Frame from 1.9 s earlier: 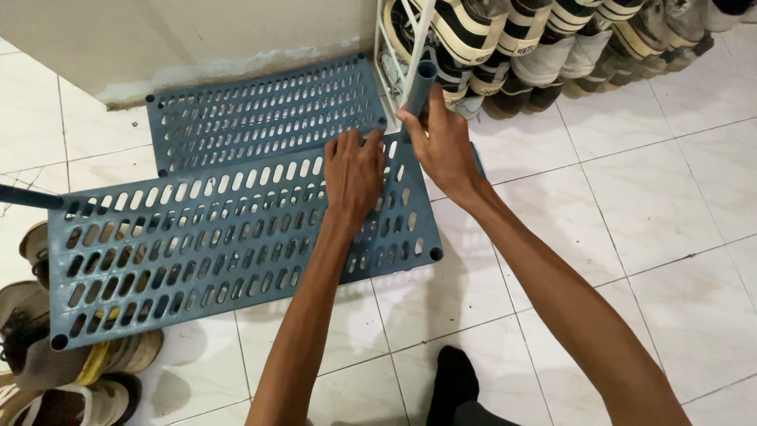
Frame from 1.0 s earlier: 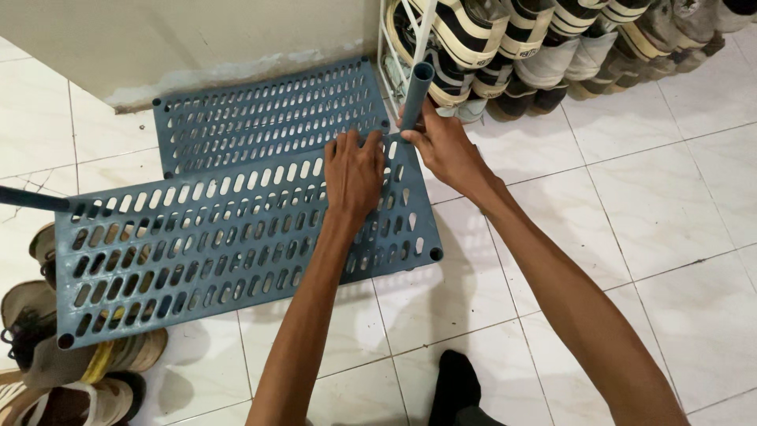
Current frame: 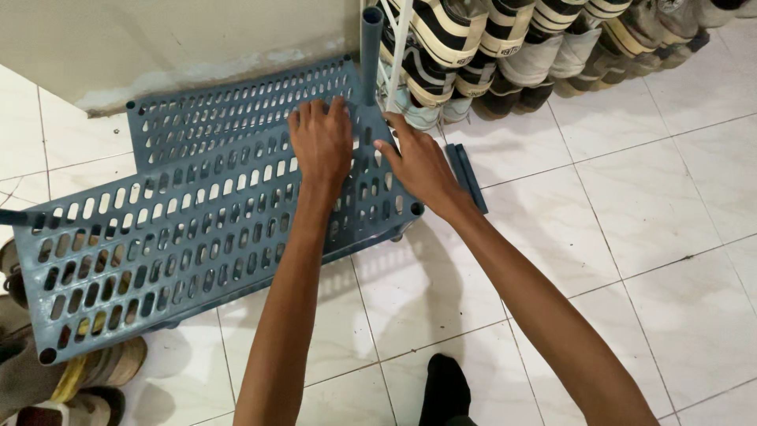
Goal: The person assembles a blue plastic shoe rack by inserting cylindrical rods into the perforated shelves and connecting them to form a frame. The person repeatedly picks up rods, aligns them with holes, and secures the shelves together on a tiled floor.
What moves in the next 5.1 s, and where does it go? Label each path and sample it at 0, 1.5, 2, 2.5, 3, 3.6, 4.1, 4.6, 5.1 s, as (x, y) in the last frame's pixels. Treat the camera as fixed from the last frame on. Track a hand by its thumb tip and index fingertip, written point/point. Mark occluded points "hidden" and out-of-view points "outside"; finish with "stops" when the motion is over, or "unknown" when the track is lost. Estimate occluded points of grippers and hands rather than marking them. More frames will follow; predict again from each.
blue plastic rod: (472, 178) (445, 192) (441, 194) (474, 189) (488, 194) (277, 246) (257, 273) (359, 280) (396, 305)
blue plastic rod: (460, 176) (417, 193) (416, 196) (459, 188) (463, 179) (334, 168) (325, 172) (309, 162) (318, 164)
blue perforated rack shelf: (219, 225) (217, 260) stops
left hand: (344, 111)/(339, 102) (416, 239)/(427, 212) (429, 237)/(431, 218) (457, 230)/(462, 209) (471, 242)/(471, 205) (304, 226)/(302, 195) (294, 221)/(290, 192) (306, 202)/(291, 169) (313, 194)/(291, 163)
right hand: (377, 143)/(387, 115) (438, 221)/(444, 209) (437, 218)/(445, 216) (472, 206)/(470, 203) (478, 208)/(486, 200) (342, 212)/(352, 198) (352, 193)/(360, 173) (405, 176)/(419, 145) (403, 221)/(413, 193)

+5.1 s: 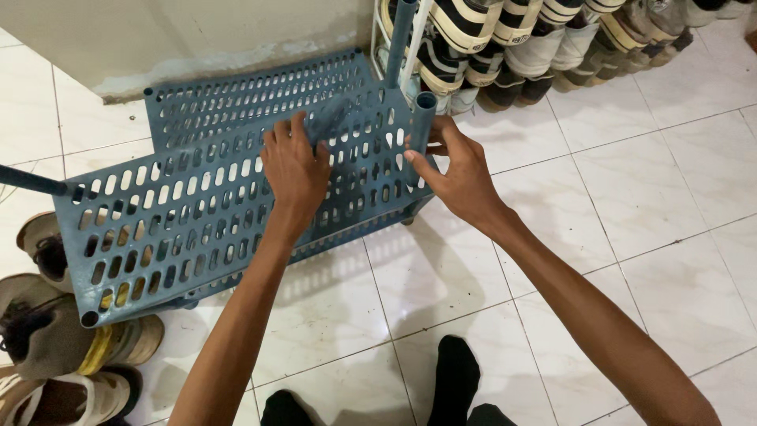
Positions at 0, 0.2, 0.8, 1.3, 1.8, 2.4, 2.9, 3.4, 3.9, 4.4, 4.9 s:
blue plastic rod: (420, 136) (434, 132) (467, 133) (461, 132) (448, 133) (442, 135) (444, 139) (443, 135) (439, 138) (439, 134) (452, 159)
blue plastic rod: (324, 123) (337, 117) (295, 133) (295, 133) (295, 133) (295, 133) (295, 133) (295, 133) (295, 133) (295, 133) (297, 121)
blue perforated rack shelf: (242, 199) (242, 199) (251, 192) (248, 189) (252, 188) (245, 187) (243, 189) (241, 187) (234, 195) (221, 190) (218, 200)
left hand: (322, 146)/(302, 114) (342, 143)/(331, 112) (433, 190)/(428, 161) (423, 182)/(424, 157) (422, 182)/(422, 159) (422, 180)/(416, 164) (423, 181)/(417, 163) (422, 182)/(415, 163) (420, 184)/(413, 161) (401, 186)/(401, 160) (264, 201)/(257, 183)
right hand: (408, 154)/(417, 128) (420, 153)/(430, 127) (447, 149)/(461, 129) (440, 149)/(452, 133) (429, 153)/(443, 127) (422, 159)/(427, 134) (428, 165)/(435, 147) (427, 164)/(425, 144) (420, 162)/(436, 138) (400, 183)/(420, 189) (271, 148)/(280, 120)

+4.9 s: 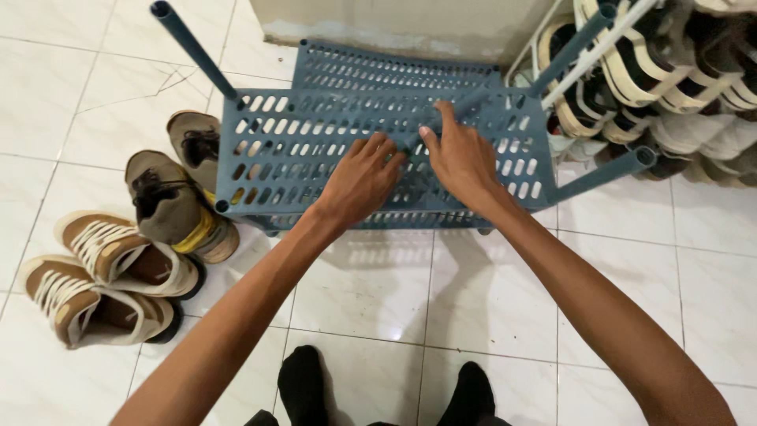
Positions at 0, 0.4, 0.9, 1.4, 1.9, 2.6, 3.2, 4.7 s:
blue plastic rod: (444, 117) (418, 119) (292, 133) (261, 173) (261, 176) (256, 180) (257, 176) (270, 174)
blue perforated rack shelf: (384, 151) (384, 151) (379, 171) (382, 169) (382, 166) (385, 162) (393, 163) (429, 157)
left hand: (397, 175)/(399, 158) (287, 198)/(272, 161) (257, 229)/(231, 191) (262, 220)/(247, 194) (263, 217)/(250, 195) (267, 221)/(252, 199) (273, 216)/(258, 195) (409, 217)/(389, 162)
right hand: (425, 132)/(440, 111) (379, 142)/(392, 132) (263, 189)/(272, 148) (249, 211)/(243, 192) (247, 211)/(252, 193) (249, 209)/(245, 188) (252, 208)/(247, 182) (410, 176)/(425, 152)

